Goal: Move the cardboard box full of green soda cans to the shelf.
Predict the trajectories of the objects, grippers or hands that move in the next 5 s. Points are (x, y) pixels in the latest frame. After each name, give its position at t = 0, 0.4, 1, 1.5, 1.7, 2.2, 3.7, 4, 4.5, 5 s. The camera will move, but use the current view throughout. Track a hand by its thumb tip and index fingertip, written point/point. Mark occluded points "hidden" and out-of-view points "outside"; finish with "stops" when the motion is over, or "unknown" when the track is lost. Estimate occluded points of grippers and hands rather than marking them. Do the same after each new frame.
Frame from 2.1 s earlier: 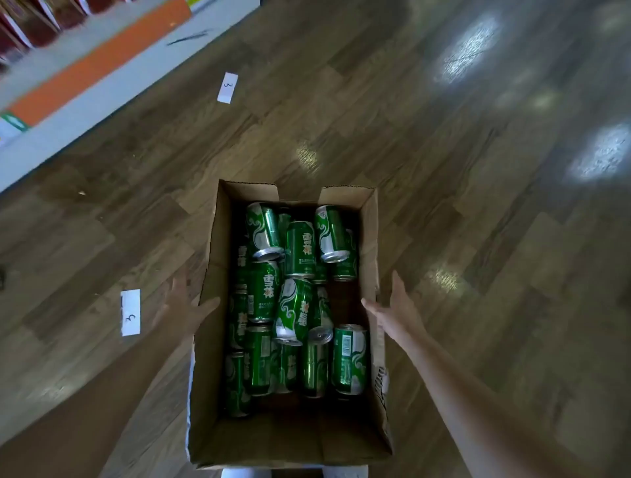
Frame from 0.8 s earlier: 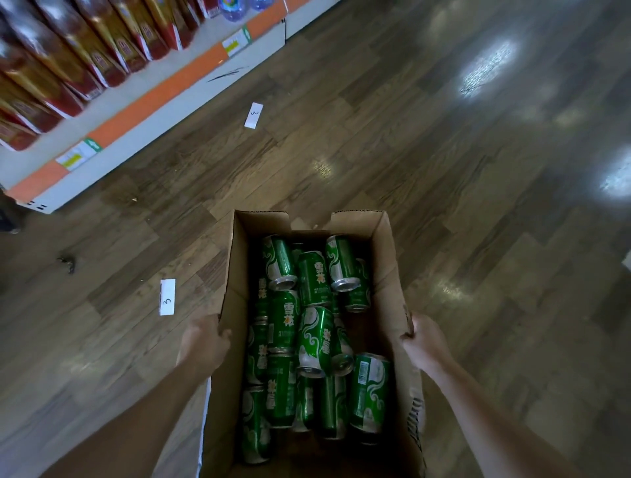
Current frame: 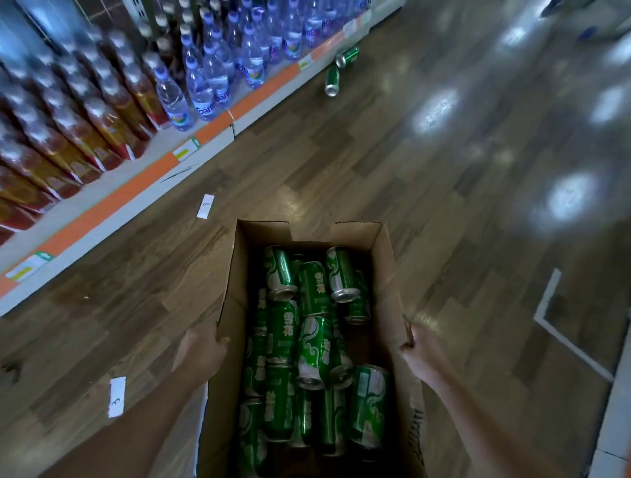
open cardboard box: (312, 367) (325, 276) (381, 176) (380, 99) (377, 73) (395, 44) (388, 30) (376, 53) (349, 91) (334, 104)
green soda can: (279, 402) (296, 307) (360, 210) (361, 130) (359, 103) (384, 75) (392, 54) (381, 76) (351, 113) (334, 125)
green soda can: (314, 288) (326, 213) (372, 132) (373, 68) (369, 45) (378, 22) (356, 17) (344, 42) (320, 79) (304, 93)
left hand: (225, 336)/(215, 331) (247, 250)/(235, 247) (304, 168)/(295, 171) (314, 99)/(297, 102) (312, 75)/(299, 79) (331, 54)/(318, 61) (347, 59)/(347, 63) (339, 79)/(337, 84) (310, 112)/(309, 117) (298, 126)/(302, 123)
right hand: (402, 348)/(398, 348) (409, 264)/(410, 258) (451, 166)/(452, 159) (446, 92)/(445, 82) (441, 66)/(438, 56) (444, 33)/(444, 20) (409, 8)/(405, 5) (396, 30)/(391, 29) (370, 75)/(371, 67) (354, 88)/(354, 88)

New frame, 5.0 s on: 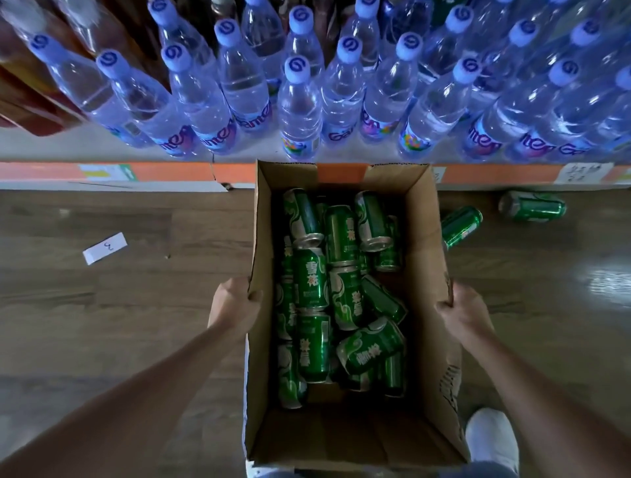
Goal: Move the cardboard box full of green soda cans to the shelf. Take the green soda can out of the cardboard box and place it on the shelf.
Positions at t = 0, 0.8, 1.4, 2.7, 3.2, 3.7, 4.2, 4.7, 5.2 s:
green soda can: (314, 347) (312, 349) (312, 349) (312, 349) (312, 349) (312, 349) (312, 349) (309, 347) (321, 371)
left hand: (256, 290)/(251, 301) (274, 293)/(249, 252) (320, 313)/(300, 234) (341, 456)/(273, 355) (422, 402)/(326, 361) (394, 373)/(334, 360) (329, 343)/(282, 339) (327, 335)/(284, 329) (343, 347)/(279, 340)
right hand: (440, 303)/(442, 303) (408, 306)/(447, 267) (462, 318)/(457, 235) (517, 291)/(433, 204) (492, 207)/(394, 179) (415, 246)/(350, 233) (359, 250)/(317, 246) (355, 251)/(315, 251) (363, 246)/(308, 237)

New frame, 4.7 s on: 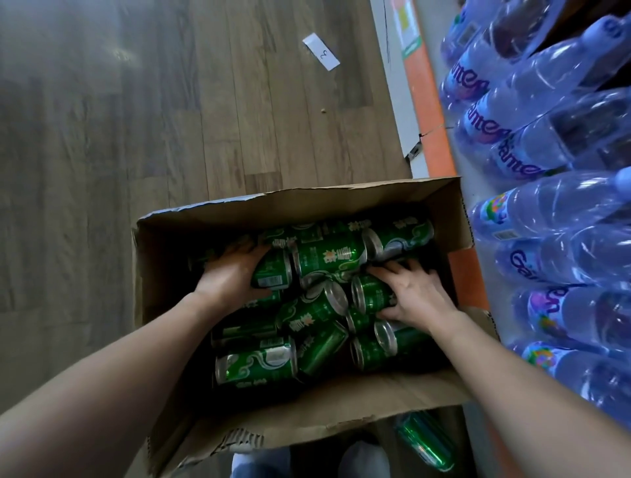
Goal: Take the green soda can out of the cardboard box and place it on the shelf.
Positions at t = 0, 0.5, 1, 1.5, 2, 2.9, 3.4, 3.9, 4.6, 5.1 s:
green soda can: (385, 291) (423, 287) hidden hidden hidden hidden hidden hidden hidden hidden
left hand: (273, 290)/(271, 240) (278, 306)/(273, 226) unknown
right hand: (375, 308)/(366, 260) (409, 313)/(404, 239) unknown

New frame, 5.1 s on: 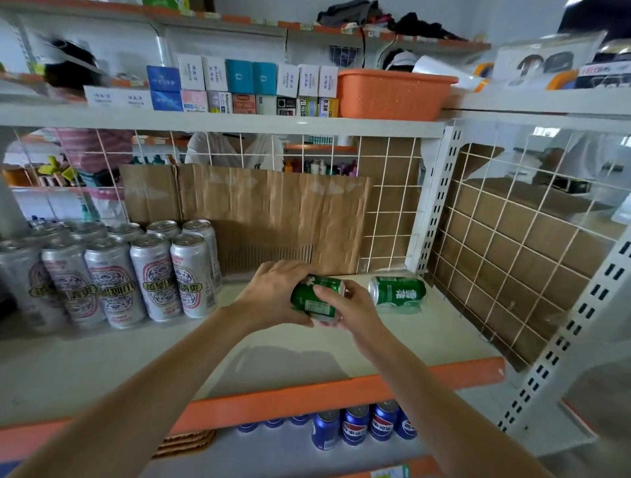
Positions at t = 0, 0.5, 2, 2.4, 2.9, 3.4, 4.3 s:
green soda can: (314, 297) (316, 290) (323, 280) (328, 283) (316, 283) (265, 279) (259, 270)
left hand: (317, 321)/(321, 265) (310, 281)/(300, 263) (328, 259)/(331, 258) (332, 259)/(336, 252) (336, 257)/(326, 245) (275, 266)/(273, 253) (265, 255)/(263, 248)
right hand: (312, 291)/(317, 286) (330, 286)/(324, 285) (326, 316)/(331, 280) (327, 322)/(334, 281) (318, 319)/(322, 278) (321, 334)/(330, 300) (320, 331)/(326, 308)

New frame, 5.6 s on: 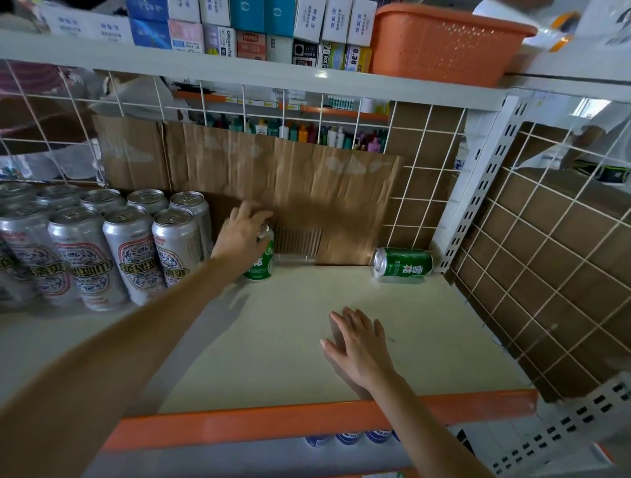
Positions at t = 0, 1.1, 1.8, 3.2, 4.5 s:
green soda can: (403, 263) (399, 261) (396, 271) (351, 322) (361, 312)
left hand: (266, 234)/(268, 210) (301, 332)/(291, 304) (299, 331)/(290, 303) (333, 324)/(325, 302) (371, 348)/(356, 308)
right hand: (321, 341)/(332, 308) (394, 274)/(402, 242) (389, 288)/(390, 254) (368, 339)/(373, 292) (367, 331)/(373, 295)

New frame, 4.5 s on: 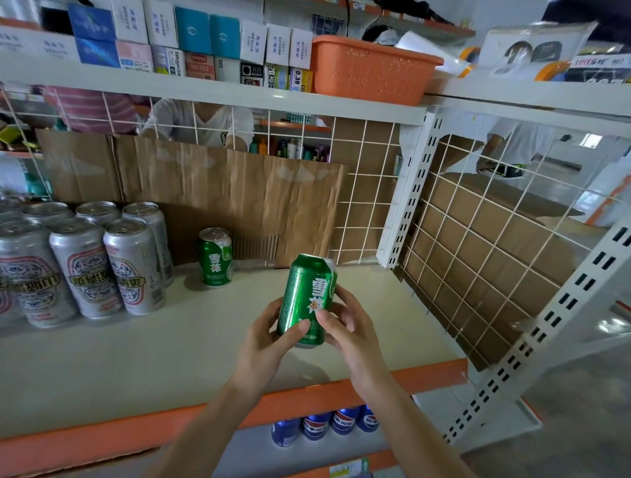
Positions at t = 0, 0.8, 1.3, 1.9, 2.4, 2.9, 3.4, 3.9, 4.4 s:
green soda can: (308, 300) (310, 302) (286, 284) (249, 269) (248, 261) stops
left hand: (315, 328)/(305, 299) (325, 271)/(325, 255) (303, 257)/(302, 247) (263, 251)/(259, 246) (261, 245)/(256, 237) (263, 243)/(258, 233) (265, 236)/(255, 221) (259, 288)/(247, 260) (233, 349)/(219, 313)
right hand: (313, 316)/(320, 286) (304, 320)/(326, 277) (298, 324)/(320, 281) (297, 339)/(303, 307) (297, 335)/(302, 308) (296, 336)/(302, 309) (290, 335)/(301, 310) (306, 310)/(311, 280) (295, 343)/(297, 306)

